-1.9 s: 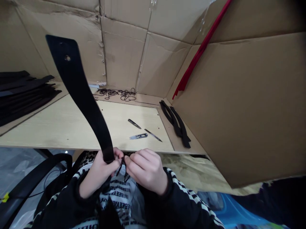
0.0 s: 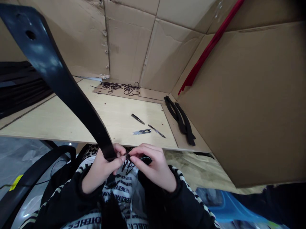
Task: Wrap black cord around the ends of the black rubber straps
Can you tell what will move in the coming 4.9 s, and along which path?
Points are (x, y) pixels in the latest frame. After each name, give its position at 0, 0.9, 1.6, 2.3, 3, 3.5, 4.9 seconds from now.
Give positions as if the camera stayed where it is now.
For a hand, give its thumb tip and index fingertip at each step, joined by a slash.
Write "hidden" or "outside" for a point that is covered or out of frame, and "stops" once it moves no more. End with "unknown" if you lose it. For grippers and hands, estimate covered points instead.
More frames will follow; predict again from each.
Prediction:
long black rubber strap: (80, 107) (91, 105) (86, 106) (90, 107) (82, 108) (79, 105) (89, 109)
black cord: (128, 162) (131, 161) (134, 159) (132, 157) (138, 149) (167, 153) (128, 159)
left hand: (127, 154)/(124, 157) (133, 156)/(129, 157) (130, 156)/(128, 157) (133, 160)/(128, 161) (123, 151)/(120, 154) (119, 146)/(115, 150) (126, 160)/(121, 162)
right hand: (131, 157)/(130, 155) (134, 157)/(134, 157) (137, 157)/(139, 152) (133, 157)/(133, 157) (153, 149)/(157, 148) (223, 149)/(220, 153) (132, 158)/(124, 153)

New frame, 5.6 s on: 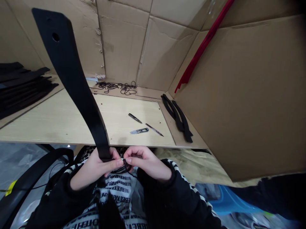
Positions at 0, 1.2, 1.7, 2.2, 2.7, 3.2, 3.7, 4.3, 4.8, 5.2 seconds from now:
long black rubber strap: (90, 111) (99, 111) (79, 112) (77, 112) (85, 117) (86, 117) (83, 119) (83, 119) (98, 119) (97, 119)
black cord: (125, 164) (127, 162) (125, 168) (122, 169) (127, 168) (120, 165) (125, 163) (132, 166) (130, 161) (128, 163)
left hand: (124, 159)/(117, 164) (129, 164)/(123, 167) (121, 165)/(119, 168) (120, 164)/(118, 171) (119, 153)/(117, 158) (118, 155)/(117, 159) (113, 147)/(112, 153) (114, 145)/(114, 150) (125, 154)/(123, 158) (123, 152)/(126, 141)
right hand: (124, 160)/(124, 161) (131, 158)/(128, 160) (138, 159)/(136, 161) (126, 171)/(123, 170) (141, 173)/(141, 173) (120, 171)/(120, 162) (136, 160)/(133, 159) (147, 158)/(143, 159) (135, 154)/(135, 158) (132, 154)/(132, 158)

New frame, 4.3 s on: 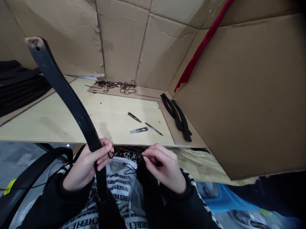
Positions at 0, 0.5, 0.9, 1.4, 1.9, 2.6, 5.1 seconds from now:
long black rubber strap: (82, 118) (97, 117) (96, 118) (96, 118) (97, 117) (92, 119) hidden
black cord: (131, 164) (129, 160) (127, 161) (128, 161) (129, 159) (135, 152) hidden
left hand: (114, 144)/(113, 149) (124, 152)/(122, 157) (123, 151)/(126, 140) (129, 155)/(123, 156) (128, 155)/(122, 155) (120, 151)/(115, 152) unknown
right hand: (146, 157)/(143, 157) (134, 153)/(135, 156) (132, 153)/(131, 156) (130, 151)/(132, 155) (133, 153)/(134, 156) (148, 150)/(156, 154) unknown

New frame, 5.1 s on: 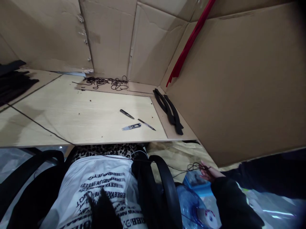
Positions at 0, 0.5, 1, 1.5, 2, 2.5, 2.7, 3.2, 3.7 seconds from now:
long black rubber strap: hidden hidden hidden (95, 106) (95, 104) (97, 107) (95, 103) (111, 106) (91, 101)
black cord: hidden (154, 156) (171, 166) (141, 147) (134, 149) (132, 155) (135, 146) (133, 141) (121, 139)

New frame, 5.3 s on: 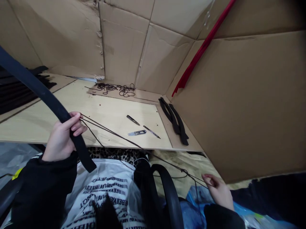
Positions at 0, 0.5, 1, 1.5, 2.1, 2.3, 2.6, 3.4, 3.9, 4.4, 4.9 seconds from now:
long black rubber strap: (52, 103) (59, 100) (81, 102) (124, 126) (123, 133) (125, 134) (125, 135) (148, 128) (150, 126) (157, 122) (164, 132)
black cord: (143, 150) (142, 154) (111, 139) (131, 155) (125, 156) (126, 156) (123, 156) hidden hidden hidden hidden
left hand: (84, 115)/(78, 116) (86, 114)/(85, 113) (103, 123)/(102, 118) (133, 148)/(129, 148) (117, 140)/(132, 149) (125, 151)/(127, 150) (123, 152)/(123, 155) (124, 143)/(131, 162) (123, 146)/(132, 164) (126, 150)/(130, 173) (127, 155)/(125, 183)
right hand: (203, 176)/(205, 178) (203, 185)/(204, 193) (189, 172)/(190, 175) (127, 158)/(129, 142) (124, 155)/(119, 156) (126, 154)/(121, 158) (125, 155)/(121, 156) (131, 144)/(132, 147) (136, 141)/(135, 144) (138, 143)/(138, 145) (142, 137)/(145, 140)

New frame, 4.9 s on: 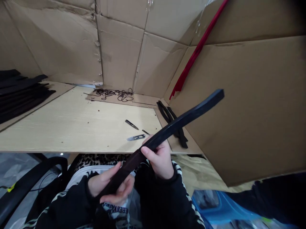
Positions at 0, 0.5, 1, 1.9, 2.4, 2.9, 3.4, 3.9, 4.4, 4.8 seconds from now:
long black rubber strap: (160, 137) (164, 135) (173, 137) (190, 142) (182, 141) (195, 148) (185, 144) (185, 152) (183, 151) (179, 151)
left hand: (125, 161)/(124, 191) (131, 166)/(131, 182) (132, 165)/(129, 174) (139, 173)/(132, 172) (139, 180)/(129, 177) (138, 170)/(132, 169) (139, 181)/(130, 180) (142, 198)/(133, 199) (139, 195)/(131, 193) (138, 199)/(130, 197)
right hand: (139, 143)/(143, 146) (151, 138)/(151, 143) (160, 134)/(157, 135) (169, 137)/(166, 145) (169, 141)/(168, 144) (176, 141)/(173, 145) (176, 147)/(174, 147) (177, 153)/(178, 155) (181, 144)/(179, 146) (174, 144)/(173, 147)

